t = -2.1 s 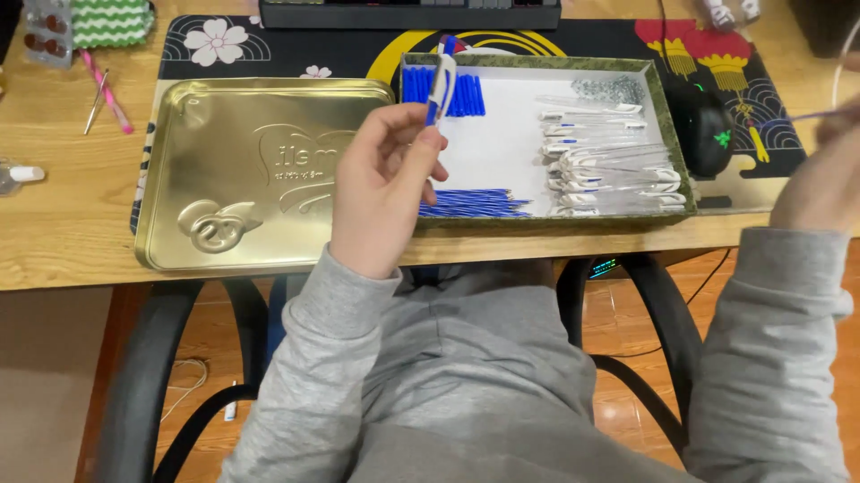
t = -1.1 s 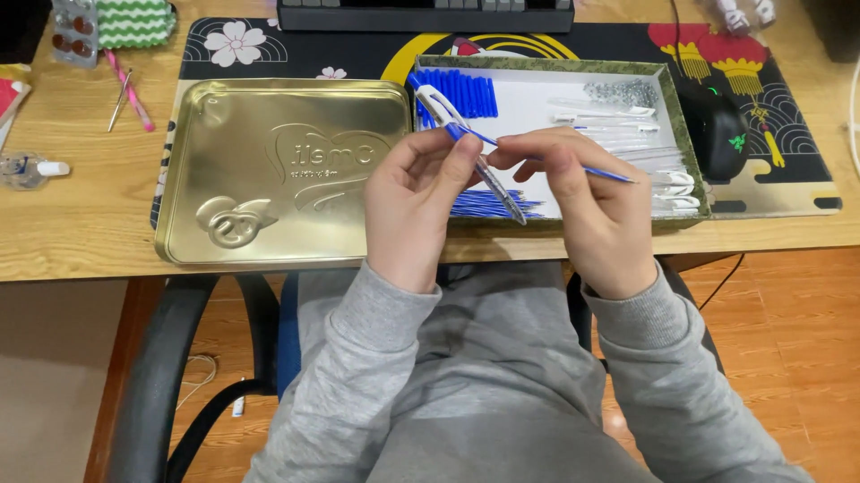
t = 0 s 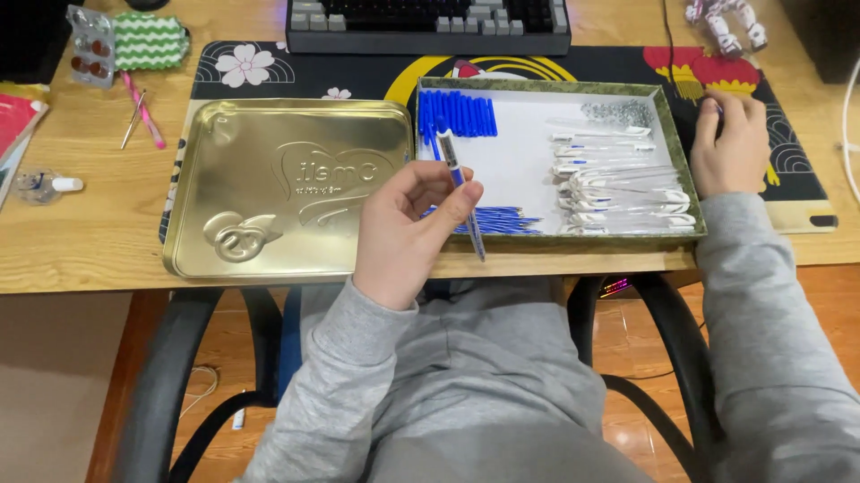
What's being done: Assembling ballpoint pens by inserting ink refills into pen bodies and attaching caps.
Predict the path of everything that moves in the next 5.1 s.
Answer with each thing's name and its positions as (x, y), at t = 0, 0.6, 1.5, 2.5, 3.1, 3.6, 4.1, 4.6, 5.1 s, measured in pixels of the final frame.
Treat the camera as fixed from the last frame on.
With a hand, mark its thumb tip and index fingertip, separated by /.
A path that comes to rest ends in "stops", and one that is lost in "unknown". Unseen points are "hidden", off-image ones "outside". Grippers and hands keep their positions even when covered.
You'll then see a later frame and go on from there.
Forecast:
blue striped ink refill: hidden hidden hidden (576, 184) (624, 56) (449, 74) (510, 99) (592, 152) (582, 100)
clear pen barrel with white clip: (461, 188) (434, 206) (445, 215) (482, 225) (490, 213) (470, 207) (460, 209) (471, 179) (518, 118)
blue pen plunger cap: (441, 126) (405, 141) (419, 150) hidden (531, 82) (431, 100) hidden hidden hidden
left hand: (477, 188)/(466, 180) (443, 205)/(436, 189) (453, 213)/(451, 204) (493, 237)/(475, 228) (485, 231)/(492, 231) (464, 227)/(473, 227) (458, 200)/(463, 178) (419, 183)/(426, 166) (462, 189)/(476, 177)
right hand: (711, 104)/(708, 94) (707, 144)/(735, 121) (711, 146)/(733, 125) (516, 197)/(509, 194) (556, 50)/(544, 49) (434, 95)/(431, 93) (461, 113)/(477, 140) (529, 173)/(513, 171) (521, 110)/(512, 125)

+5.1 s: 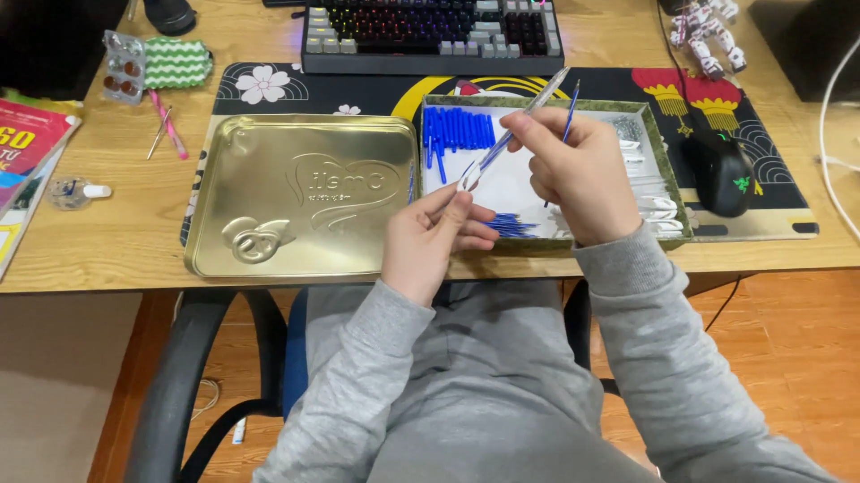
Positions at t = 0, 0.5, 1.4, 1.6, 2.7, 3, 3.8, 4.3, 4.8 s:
blue striped ink refill: (571, 113) (680, 63) (649, 69) (626, 91) (633, 106) (641, 135) (652, 153) (661, 148) (661, 145)
clear pen barrel with white clip: (515, 129) (617, 35) (639, 84) (618, 77) (590, 112) (591, 153) hidden hidden hidden
blue striped ink refill: (486, 161) (488, 149) (500, 185) (487, 214) (492, 224) hidden hidden hidden hidden
left hand: (464, 192)/(476, 183) (461, 186)/(473, 180) (465, 196)/(471, 192) (456, 206)/(461, 207) (482, 232)/(474, 222) (483, 232)/(476, 221) (485, 233)/(476, 225) (480, 230)/(477, 209) (297, 192)/(256, 161)
right hand: (517, 121)/(509, 135) outside/(711, 40) (599, 67)/(605, 95) (614, 101)/(625, 125) (622, 132)/(606, 100) (617, 167)/(613, 166) (635, 187)/(627, 184) (633, 178)/(627, 169) (636, 162)/(630, 164)

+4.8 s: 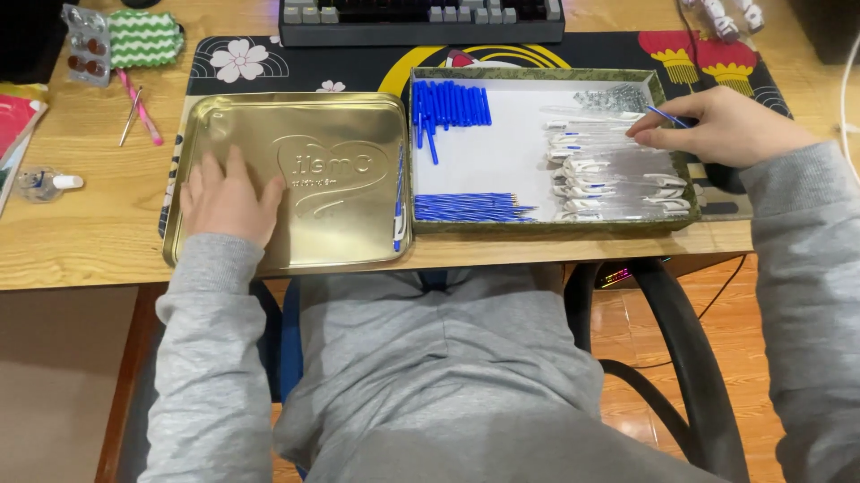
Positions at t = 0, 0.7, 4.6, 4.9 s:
clear pen barrel with white clip: (399, 199) (399, 199) (431, 134) (461, 139)
left hand: (278, 178)/(232, 146) (403, 184)/(400, 152) (414, 158)/(428, 146) (440, 191)/(451, 143)
right hand: (640, 138)/(633, 140) (646, 117)/(639, 128) unknown

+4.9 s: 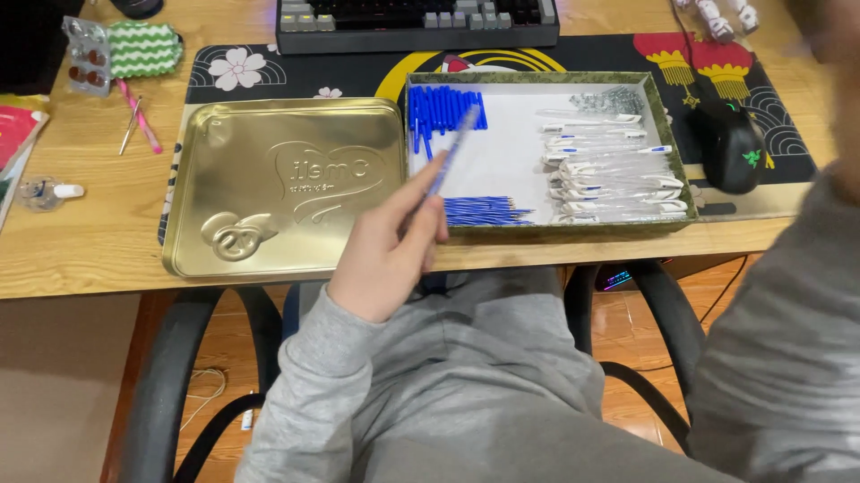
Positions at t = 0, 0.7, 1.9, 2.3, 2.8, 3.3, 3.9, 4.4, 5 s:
blue striped ink refill: hidden (536, 208) (511, 235) (536, 226) (522, 213) (620, 161) (592, 182) (564, 70) (444, 82)
clear pen barrel with white clip: (453, 152) (452, 193) (438, 202) (458, 215) (463, 207) (478, 244) (498, 236) (514, 251) (493, 238)
blue pen plunger cap: hidden (403, 206) (379, 166) (391, 169) (418, 200) (470, 190) (525, 207) (522, 85) (442, 106)
left hand: (434, 203)/(445, 154) (454, 205)/(458, 183) (432, 192)/(428, 182) (450, 202)/(442, 191) (471, 213)/(459, 206) (496, 235)/(472, 233) (512, 254)/(479, 252) (513, 267)/(508, 264) (489, 255)/(491, 254)
right hand: (818, 57)/(815, 28) (506, 198)/(483, 189) (486, 226)/(462, 205) (509, 218)/(477, 208) (532, 203)/(493, 204) (593, 161)/(549, 149) (535, 197)/(532, 197) (526, 92)/(518, 83) (439, 103)/(436, 103)

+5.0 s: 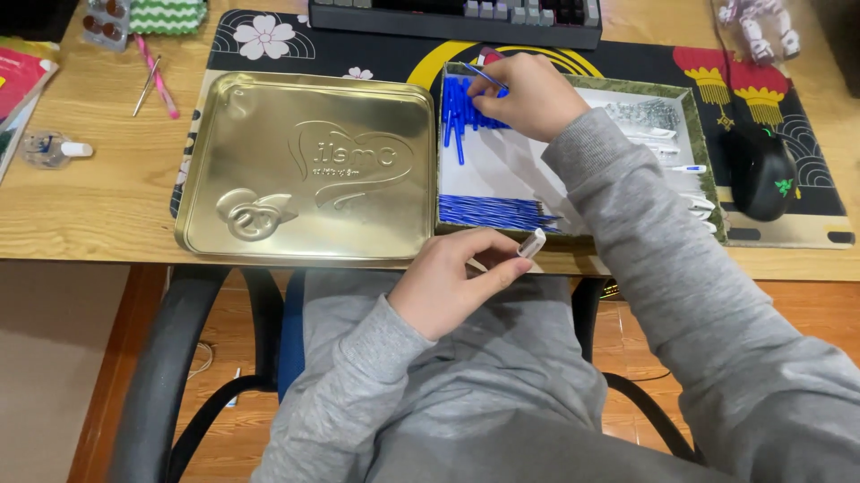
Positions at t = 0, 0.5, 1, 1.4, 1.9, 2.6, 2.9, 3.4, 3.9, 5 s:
blue striped ink refill: (484, 76) (554, 118) (585, 172) (561, 107) (616, 83) (675, 59) (663, 99) (678, 90) (704, 105) (691, 173)
clear pen barrel with white clip: (529, 246) (497, 232) (501, 183) (532, 107) (592, 79) (655, 49) (651, 92) (667, 81) (700, 117) (650, 186)
blue striped ink refill: hidden hidden hidden (488, 180) (484, 136) (532, 173) (502, 205) (511, 210) hidden hidden
left hand: (525, 263)/(525, 262) (495, 219)/(486, 186) (441, 187)/(446, 174) (475, 213)/(490, 213) (464, 203)/(480, 199) (468, 185)/(493, 175) (433, 190)/(458, 205) (506, 217)/(481, 215) (508, 228)/(490, 199) (511, 230)/(499, 201)
right hand: (477, 98)/(472, 98) (516, 126)/(520, 144) (548, 200)/(527, 176) (514, 114)/(521, 154) unknown

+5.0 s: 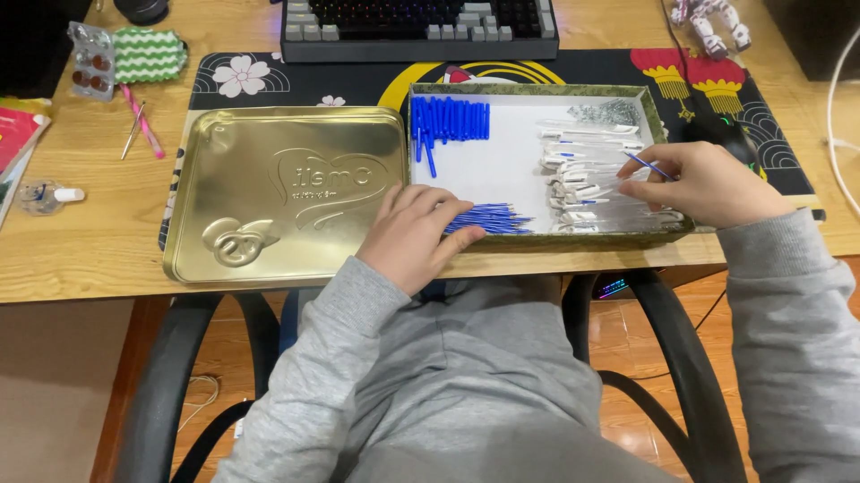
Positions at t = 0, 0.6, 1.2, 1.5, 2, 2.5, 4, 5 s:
blue striped ink refill: (648, 165) (646, 149) (443, 201) (447, 212) hidden hidden hidden hidden
clear pen barrel with white clip: hidden hidden hidden hidden hidden hidden (567, 178) (474, 224)
left hand: (480, 233)/(469, 208) (481, 242)/(466, 217) (459, 246)/(455, 228) (462, 250)/(458, 223) (470, 243)/(472, 213) (511, 228)/(503, 175) (479, 243)/(506, 234) (485, 244)/(498, 210)
right hand: (621, 188)/(623, 188) (632, 157)/(633, 164) (464, 196)/(461, 192) (454, 208)/(454, 207) (441, 198)/(422, 195) (500, 168)/(478, 111) (569, 175)/(569, 166) (495, 198)/(487, 193)

